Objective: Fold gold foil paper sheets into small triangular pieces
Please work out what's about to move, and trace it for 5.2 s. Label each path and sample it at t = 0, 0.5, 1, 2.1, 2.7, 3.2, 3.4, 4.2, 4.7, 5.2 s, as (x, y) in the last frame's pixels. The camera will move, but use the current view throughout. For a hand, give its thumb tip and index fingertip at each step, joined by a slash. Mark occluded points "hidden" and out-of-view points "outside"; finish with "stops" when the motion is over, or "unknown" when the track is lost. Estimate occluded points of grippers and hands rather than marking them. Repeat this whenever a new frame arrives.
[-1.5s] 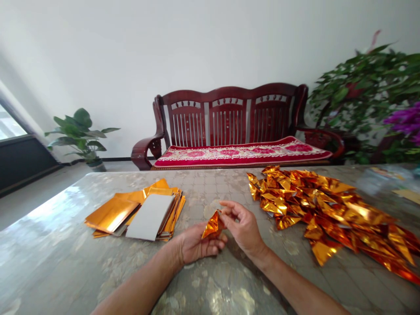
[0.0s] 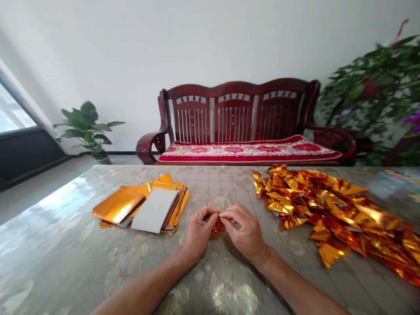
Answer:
folded gold foil piece: (218, 226) (218, 228) (218, 232) stops
left hand: (217, 214)/(218, 218) (220, 218)/(222, 220) (222, 216)/(221, 221) (220, 217)/(220, 221) (222, 219)/(221, 223) (225, 221)/(223, 224) (225, 220)/(223, 224) (223, 216)/(220, 222) stops
right hand: (224, 217)/(220, 219) (225, 215)/(223, 217) (226, 215)/(223, 219) (225, 215)/(223, 217) (227, 216)/(222, 213) (227, 217)/(223, 220) (228, 216)/(224, 220) (231, 220)/(221, 217) (230, 223)/(220, 219) (224, 215)/(224, 219)

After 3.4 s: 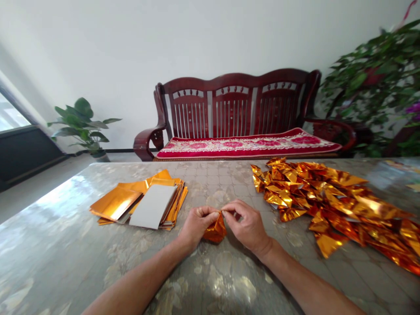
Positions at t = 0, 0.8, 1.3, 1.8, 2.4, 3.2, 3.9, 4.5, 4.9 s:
left hand: (223, 214)/(221, 218) (221, 210)/(218, 216) (219, 210)/(218, 216) (220, 212)/(219, 217) (219, 214)/(219, 216) (215, 211)/(215, 216) (211, 209)/(213, 214) stops
right hand: (226, 211)/(223, 214) (229, 214)/(219, 212) (228, 217)/(218, 214) (222, 209)/(222, 213) (223, 211)/(222, 215) (225, 212)/(223, 217) (218, 217)/(217, 216) (225, 214)/(221, 216) (221, 211)/(221, 213)

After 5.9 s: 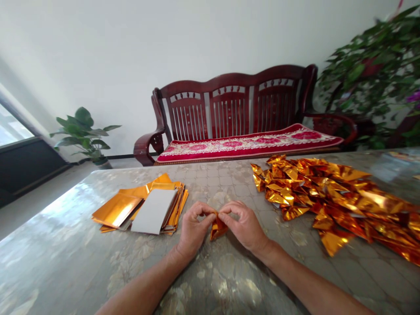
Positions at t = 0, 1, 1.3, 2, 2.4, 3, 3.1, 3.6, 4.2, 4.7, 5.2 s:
folded gold foil piece: (218, 227) (222, 235) (222, 233) (222, 221) (228, 208) (218, 213) (216, 214) (213, 216) (211, 219) stops
left hand: (213, 214)/(214, 217) (216, 215)/(215, 222) (215, 214)/(215, 221) (212, 207)/(214, 211) (217, 214)/(218, 202) (211, 219)/(211, 215) (208, 219)/(208, 217) (203, 217)/(201, 218) (200, 217)/(201, 218) (203, 222)/(206, 225) (204, 225)/(202, 217)
right hand: (221, 213)/(220, 219) (225, 216)/(226, 222) (225, 217)/(224, 222) (225, 208)/(224, 214) (232, 199)/(231, 202) (222, 204)/(223, 207) (221, 206)/(221, 208) (220, 209)/(220, 211) (224, 209)/(221, 204) (222, 219)/(215, 218) (225, 217)/(219, 222)

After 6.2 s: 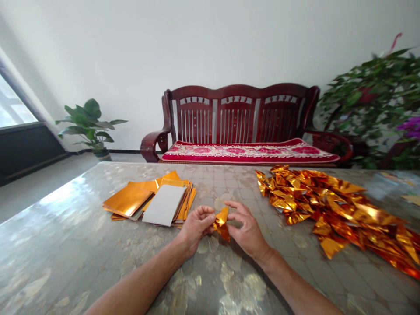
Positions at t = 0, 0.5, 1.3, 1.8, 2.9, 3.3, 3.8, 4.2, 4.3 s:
left hand: (219, 215)/(212, 213) (220, 217)/(213, 213) (216, 216)/(214, 211) (218, 231)/(222, 222) (220, 232)/(228, 223) (222, 233)/(228, 224) (213, 208)/(214, 199) (215, 214)/(215, 214) (216, 214)/(213, 215)
right hand: (226, 222)/(222, 221) (226, 221)/(224, 223) (235, 211)/(230, 211) (231, 217)/(226, 214) (232, 216)/(229, 212) (233, 218)/(226, 216) (232, 218)/(230, 216) stops

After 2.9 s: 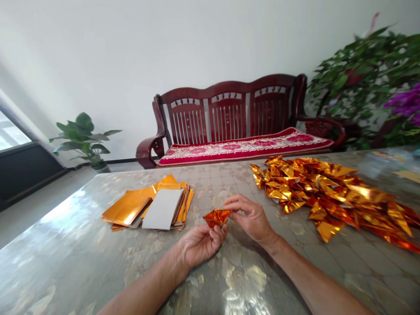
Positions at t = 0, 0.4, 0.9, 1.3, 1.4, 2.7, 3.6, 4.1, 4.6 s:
left hand: (218, 229)/(225, 219) (219, 230)/(225, 221) (208, 206)/(209, 198) (211, 213)/(211, 212) (212, 213)/(210, 214) (214, 216)/(209, 218) (209, 218)/(210, 220) stops

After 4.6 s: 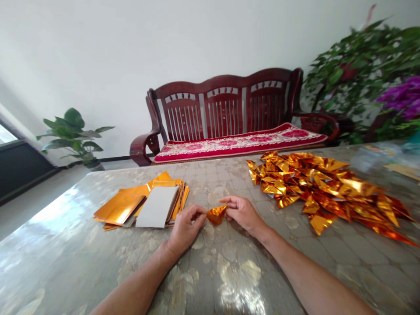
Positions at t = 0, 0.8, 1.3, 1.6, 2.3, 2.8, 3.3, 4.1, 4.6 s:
left hand: (204, 215)/(205, 218) (201, 213)/(204, 215) (202, 213)/(204, 216) (205, 214)/(204, 215) (204, 216)/(206, 217) (204, 214)/(203, 215) (206, 217)/(205, 217) (207, 218)/(209, 221) (204, 223)/(206, 227)
right hand: (226, 212)/(219, 203) (223, 209)/(218, 206) (227, 205)/(220, 197) (227, 210)/(218, 206) (225, 213)/(221, 212) (225, 214)/(219, 209) (227, 215)/(221, 213) (223, 218)/(219, 220) (218, 219)/(214, 219)

